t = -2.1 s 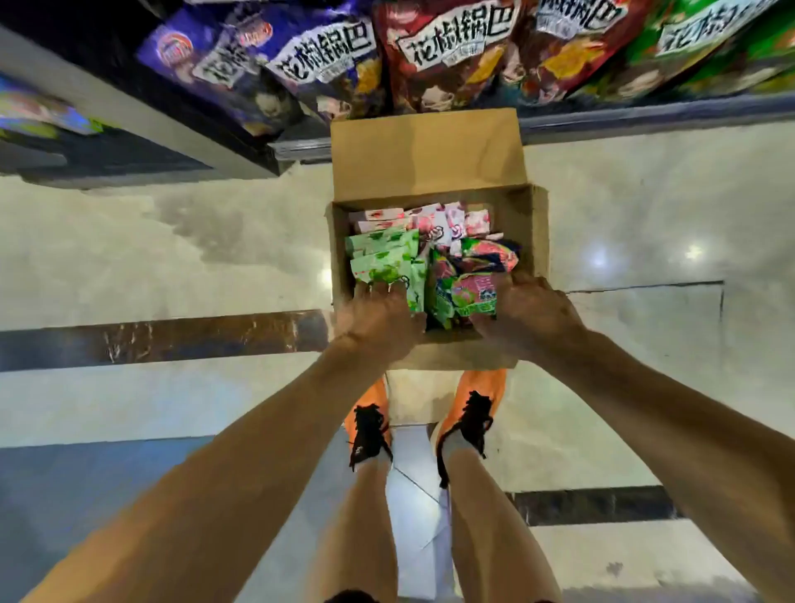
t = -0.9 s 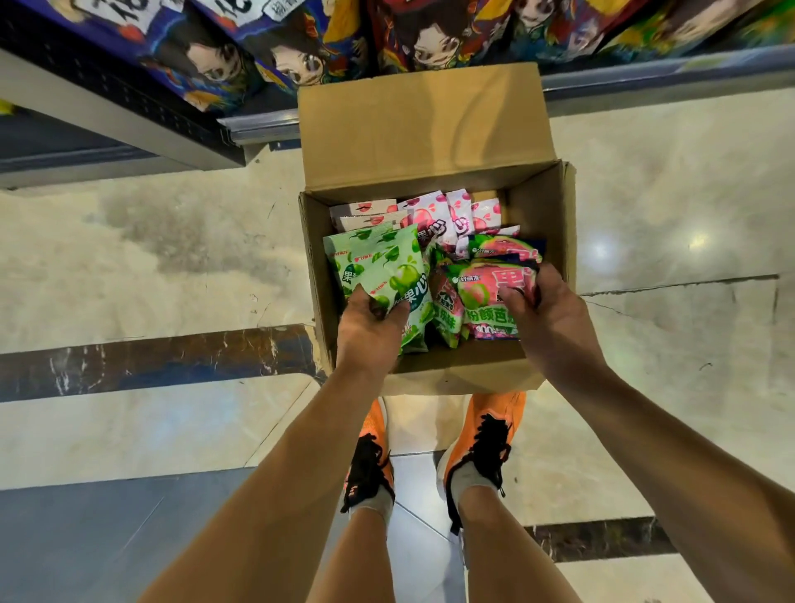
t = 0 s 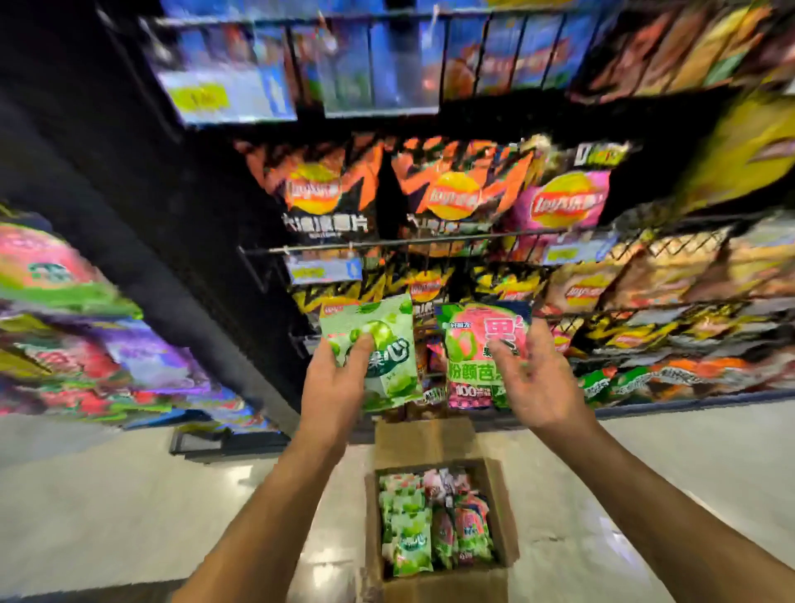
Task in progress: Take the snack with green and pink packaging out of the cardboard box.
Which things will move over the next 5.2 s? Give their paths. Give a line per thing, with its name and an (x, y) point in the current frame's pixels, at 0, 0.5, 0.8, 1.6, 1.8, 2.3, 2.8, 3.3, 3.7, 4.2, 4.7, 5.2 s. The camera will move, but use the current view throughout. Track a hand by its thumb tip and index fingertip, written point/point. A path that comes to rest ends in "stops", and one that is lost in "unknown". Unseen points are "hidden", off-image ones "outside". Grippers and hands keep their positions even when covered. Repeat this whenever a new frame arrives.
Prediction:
green apple candy packet: (371, 354) outside hidden hidden hidden hidden hidden outside outside outside outside outside
green and pink guava candy packet: (484, 354) outside hidden hidden hidden hidden hidden outside outside (54, 281) (97, 295) (98, 292)
right hand: (494, 335)/(507, 339) outside unknown

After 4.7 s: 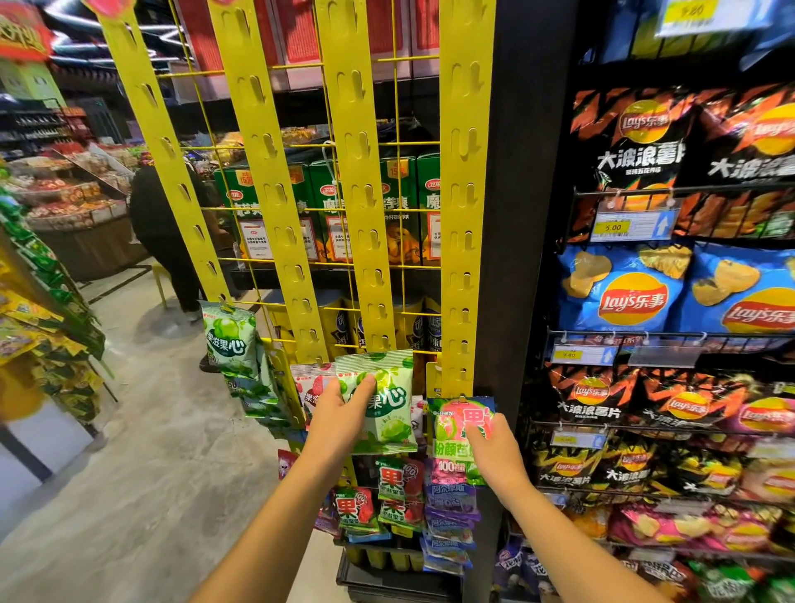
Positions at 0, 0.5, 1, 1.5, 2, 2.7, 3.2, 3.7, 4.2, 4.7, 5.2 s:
green apple candy packet: (376, 400) (382, 409) (382, 411) (326, 393) (219, 358) (208, 313) (216, 297) (216, 315) (212, 316) (207, 311) (207, 311)
left hand: (375, 360)/(344, 368) (376, 376)/(343, 376) (374, 377)/(343, 377) (311, 353)/(284, 355) (206, 329)/(215, 334) (182, 270)/(208, 293) (188, 249)/(213, 284) (187, 268)/(220, 302) (188, 283)/(203, 304) (183, 324)/(177, 332) (321, 405)/(294, 399)
right hand: (471, 425)/(482, 419) (476, 424)/(499, 414) (483, 411)/(504, 423) (368, 323)/(398, 329) (193, 232)/(216, 232) (178, 196)/(187, 207) (184, 196)/(192, 208) (184, 195)/(189, 206) (181, 197)/(193, 204) (193, 255)/(230, 239) (365, 397)/(413, 360)

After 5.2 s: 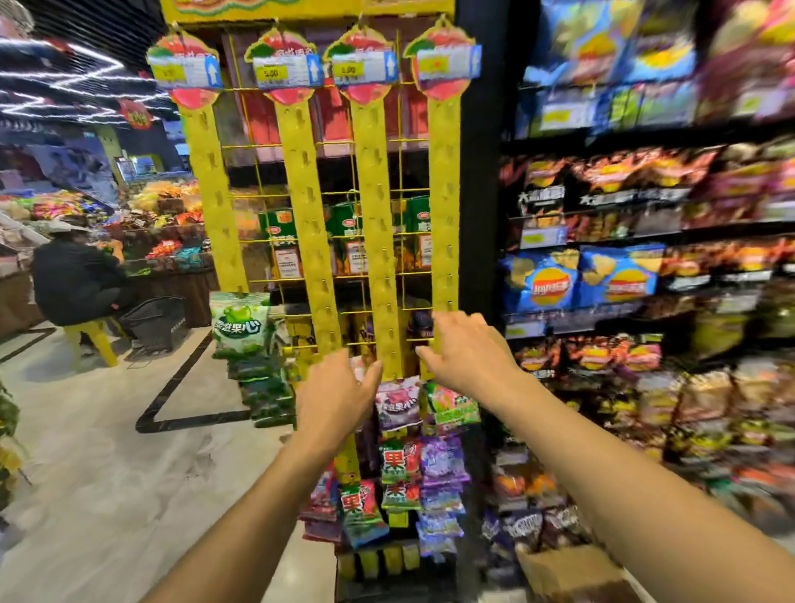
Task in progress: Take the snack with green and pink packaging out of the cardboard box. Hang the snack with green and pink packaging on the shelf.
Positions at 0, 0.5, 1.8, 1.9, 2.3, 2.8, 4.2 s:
left hand: (382, 358)/(352, 366) (590, 400)/(545, 375) (635, 437)/(605, 445) (634, 446)/(603, 451) (623, 507)/(593, 515) (603, 594)/outside outside
right hand: (416, 344)/(437, 322) (625, 404)/(643, 372) (669, 439)/(668, 427) (669, 448)/(666, 436) (659, 515)/(658, 507) (638, 594)/(639, 588) outside

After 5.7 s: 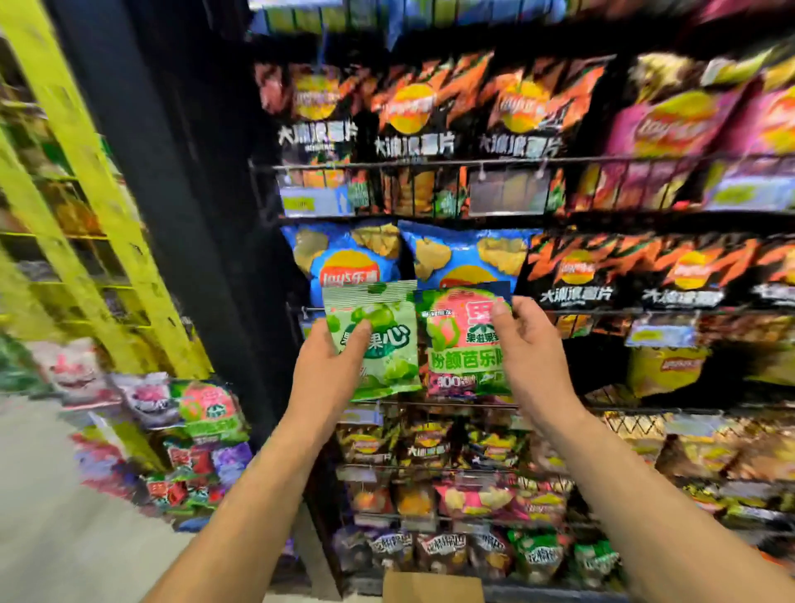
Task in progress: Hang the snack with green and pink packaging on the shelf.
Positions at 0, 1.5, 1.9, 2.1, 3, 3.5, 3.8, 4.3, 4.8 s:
green apple candy packet: (373, 339) outside outside outside outside outside outside outside outside
green and pink guava candy packet: (466, 342) outside outside outside (46, 295) (124, 379) (138, 381) (135, 391) (128, 387)
left hand: (360, 315)/(359, 315) outside outside outside outside outside outside outside outside
right hand: (496, 292)/(490, 316) outside outside outside (118, 264)/(117, 291) (187, 353)/(180, 375) (197, 353)/(193, 376) (198, 364)/(194, 389) (164, 323)/(199, 316)

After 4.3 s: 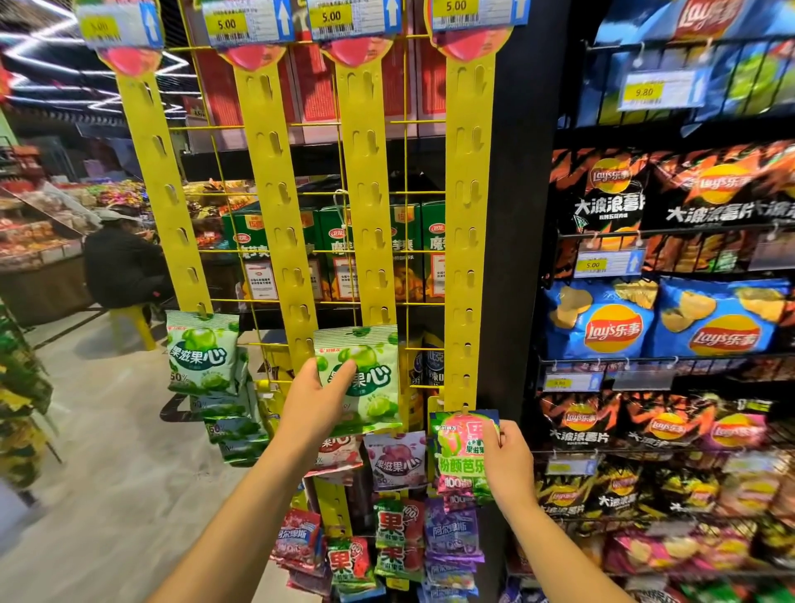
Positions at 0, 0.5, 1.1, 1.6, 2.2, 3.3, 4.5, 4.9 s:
green apple candy packet: (358, 378) (346, 371) (249, 361) (198, 332) (220, 308) (230, 330) (223, 320) (223, 320)
left hand: (351, 356)/(349, 361) (336, 348)/(335, 349) (229, 336)/(227, 335) (153, 314)/(155, 310) (175, 285)/(172, 284) (188, 309)/(173, 309) (408, 402)/(376, 366) (712, 507)/(638, 453)
right hand: (487, 421)/(493, 448) (476, 382)/(495, 373) (260, 237)/(272, 228) (167, 198)/(190, 206) (172, 200)/(180, 206) (174, 199)/(179, 205) (474, 425)/(509, 373) outside

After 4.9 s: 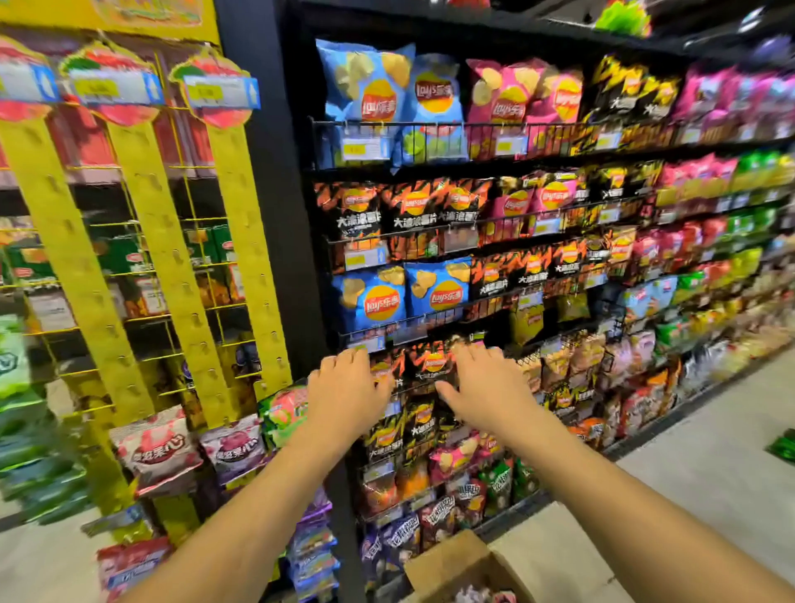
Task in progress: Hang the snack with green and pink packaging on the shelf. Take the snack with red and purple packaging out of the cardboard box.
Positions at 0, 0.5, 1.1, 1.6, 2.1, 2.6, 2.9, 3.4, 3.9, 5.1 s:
green apple candy packet: hidden hidden outside outside outside outside outside outside outside (440, 428)
green and pink guava candy packet: hidden hidden outside outside outside outside outside outside outside (487, 415)
left hand: (395, 374)/(368, 362) (470, 363)/(447, 352) (472, 378)/(450, 374) (471, 458)/(450, 461) (479, 554)/(462, 562) outside outside outside outside (434, 423)/(429, 432)
right hand: (439, 378)/(458, 348) (505, 366)/(519, 351) (496, 378)/(499, 362) (491, 445)/(492, 437) (503, 542)/(505, 538) (504, 596)/(506, 588) outside outside outside (494, 393)/(493, 400)

